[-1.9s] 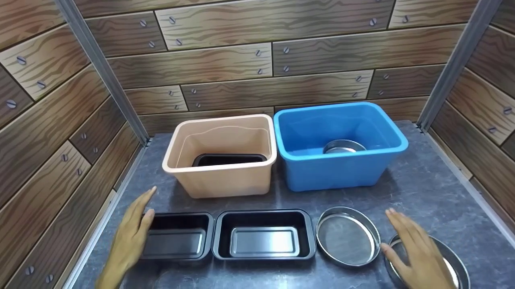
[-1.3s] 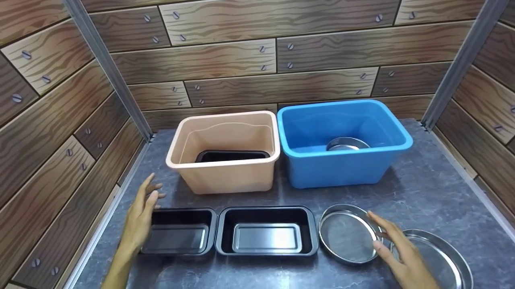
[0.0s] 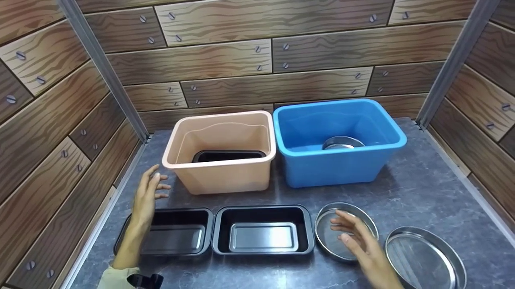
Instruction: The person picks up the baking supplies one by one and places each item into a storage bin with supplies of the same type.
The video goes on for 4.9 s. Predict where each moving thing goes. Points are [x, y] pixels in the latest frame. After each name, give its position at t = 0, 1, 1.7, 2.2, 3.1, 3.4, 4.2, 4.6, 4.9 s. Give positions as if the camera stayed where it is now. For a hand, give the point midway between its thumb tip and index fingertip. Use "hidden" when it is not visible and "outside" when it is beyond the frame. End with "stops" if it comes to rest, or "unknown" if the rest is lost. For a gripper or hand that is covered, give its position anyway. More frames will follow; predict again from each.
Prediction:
left hand: [169, 171] [175, 164] [181, 161] [185, 160] stops
right hand: [344, 224] [331, 230] [324, 230] [321, 228] [317, 228] [316, 226] stops

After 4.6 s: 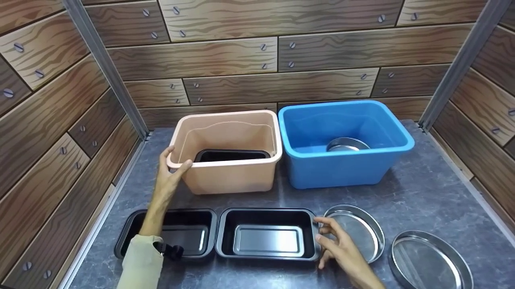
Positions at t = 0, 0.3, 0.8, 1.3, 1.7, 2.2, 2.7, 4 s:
black rectangular loaf pan: [268, 235] [269, 236] [268, 236] [267, 237] [272, 237] [271, 235] [275, 232] [277, 204]
right hand: [320, 228] [317, 229] [313, 231] [309, 237] [315, 234] [315, 227] [321, 225] [332, 204]

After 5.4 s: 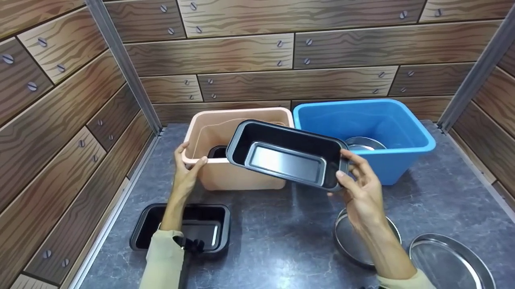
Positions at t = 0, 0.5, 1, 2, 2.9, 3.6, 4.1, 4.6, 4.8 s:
black rectangular loaf pan: [287, 155] [284, 146] [280, 138] [272, 133] [261, 132] [252, 140] [255, 142] stops
right hand: [344, 164] [340, 155] [332, 147] [320, 139] [305, 134] [289, 138] [287, 138] unknown

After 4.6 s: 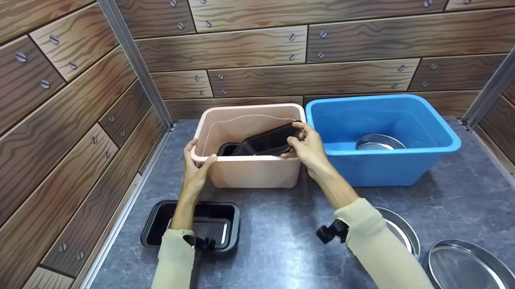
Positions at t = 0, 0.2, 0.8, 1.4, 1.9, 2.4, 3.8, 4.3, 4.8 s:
black rectangular loaf pan: [266, 141] [266, 142] [259, 142] [259, 143] [254, 149] stops

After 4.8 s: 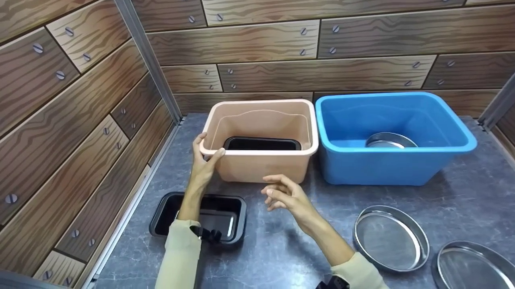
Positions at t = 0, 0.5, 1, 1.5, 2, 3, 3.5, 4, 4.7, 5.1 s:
black rectangular loaf pan: [199, 217] [199, 217] [199, 217] [199, 217] [198, 217] [202, 216] [207, 215] [213, 213] [222, 205] [224, 202]
right hand: [272, 188] [264, 201] [255, 212] [250, 217] [248, 218] [249, 214] [250, 215] [255, 210] [264, 204] [267, 202]

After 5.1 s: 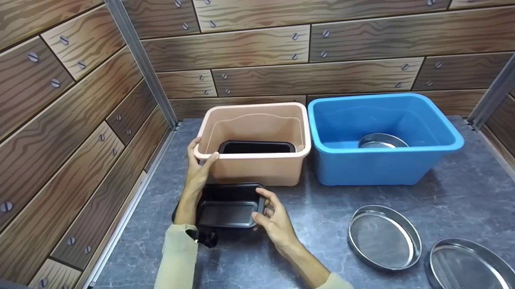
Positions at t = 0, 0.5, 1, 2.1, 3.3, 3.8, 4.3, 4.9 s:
black rectangular loaf pan: [220, 206] [229, 198] [235, 196] [252, 190] [265, 159] [272, 148] [276, 141] [276, 136]
right hand: [263, 204] [271, 197] [278, 192] [304, 179] [325, 156] [329, 150] [330, 145] [327, 142]

